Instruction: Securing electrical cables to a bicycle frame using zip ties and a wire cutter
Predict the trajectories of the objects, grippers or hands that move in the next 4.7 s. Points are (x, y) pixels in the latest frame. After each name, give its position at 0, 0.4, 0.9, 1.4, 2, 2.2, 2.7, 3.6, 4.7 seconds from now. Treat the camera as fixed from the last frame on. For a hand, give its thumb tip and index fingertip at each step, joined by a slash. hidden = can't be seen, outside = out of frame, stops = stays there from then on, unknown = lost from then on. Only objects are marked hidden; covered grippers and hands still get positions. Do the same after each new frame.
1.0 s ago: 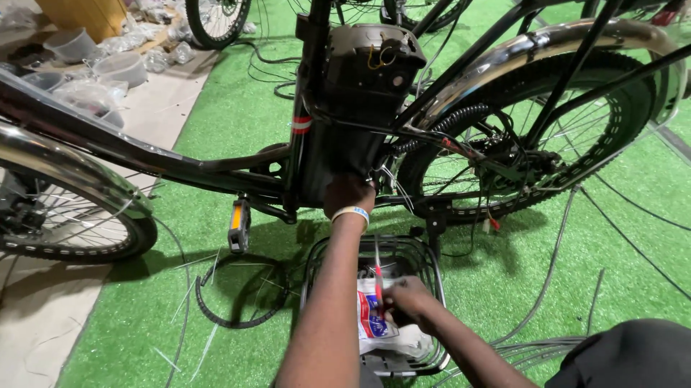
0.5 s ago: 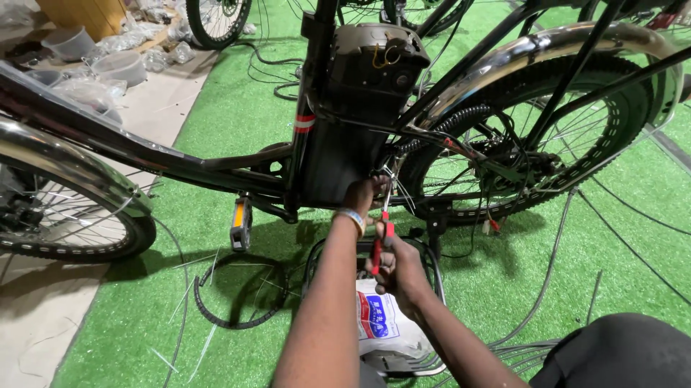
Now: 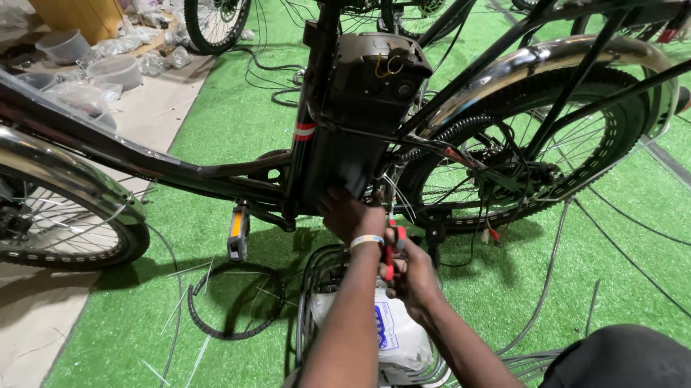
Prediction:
red-handled scissors: (391, 235) (400, 233) (388, 236) (379, 233) (375, 216) (375, 216) (372, 239) (382, 230) (411, 244)
left hand: (378, 190)/(333, 184) (370, 195)/(381, 210) (375, 198)/(369, 209) (367, 200)/(365, 206) (367, 205)/(362, 209) (366, 200)/(365, 212) (367, 195)/(374, 199) (374, 186)/(366, 201) (387, 179)/(371, 200)
right hand: (390, 233)/(384, 253) (402, 225)/(395, 248) (383, 235)/(384, 256) (376, 240)/(381, 262) (372, 221)/(376, 241) (370, 222)/(374, 241) (371, 242)/(366, 262) (376, 228)/(376, 244) (415, 242)/(403, 260)

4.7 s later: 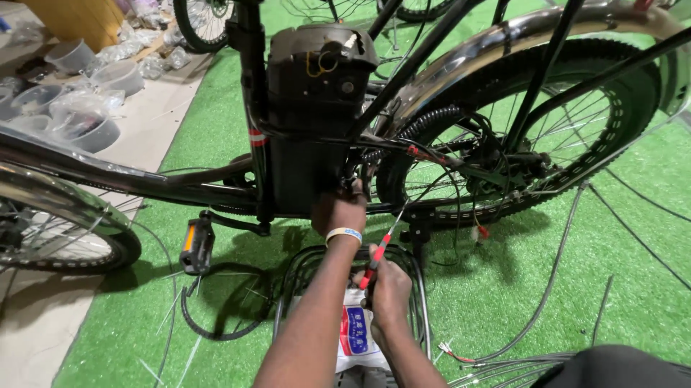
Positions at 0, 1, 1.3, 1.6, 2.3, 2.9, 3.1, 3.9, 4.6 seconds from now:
red-handled scissors: (379, 252) (388, 249) (361, 298) (365, 330) stops
black spiral-wrapped cable bundle: (423, 124) (423, 124) (423, 124) (423, 124) (389, 139) (405, 138) (402, 137) (415, 129) (419, 123)
left hand: (357, 182)/(344, 204) (363, 189)/(365, 205) (366, 194)/(366, 191) (346, 183)/(355, 201) (375, 173)/(363, 164) (370, 172)/(374, 172) (368, 172)/(384, 177) (354, 177)/(348, 179) (389, 167)/(369, 157)
right hand: (378, 251)/(367, 270) (393, 251)/(383, 268) (365, 306)/(376, 323) (371, 268)/(385, 266) (392, 130)/(400, 135) (411, 129)/(418, 118) (405, 120)/(423, 111) (452, 114)/(457, 102) (439, 96)/(433, 79)

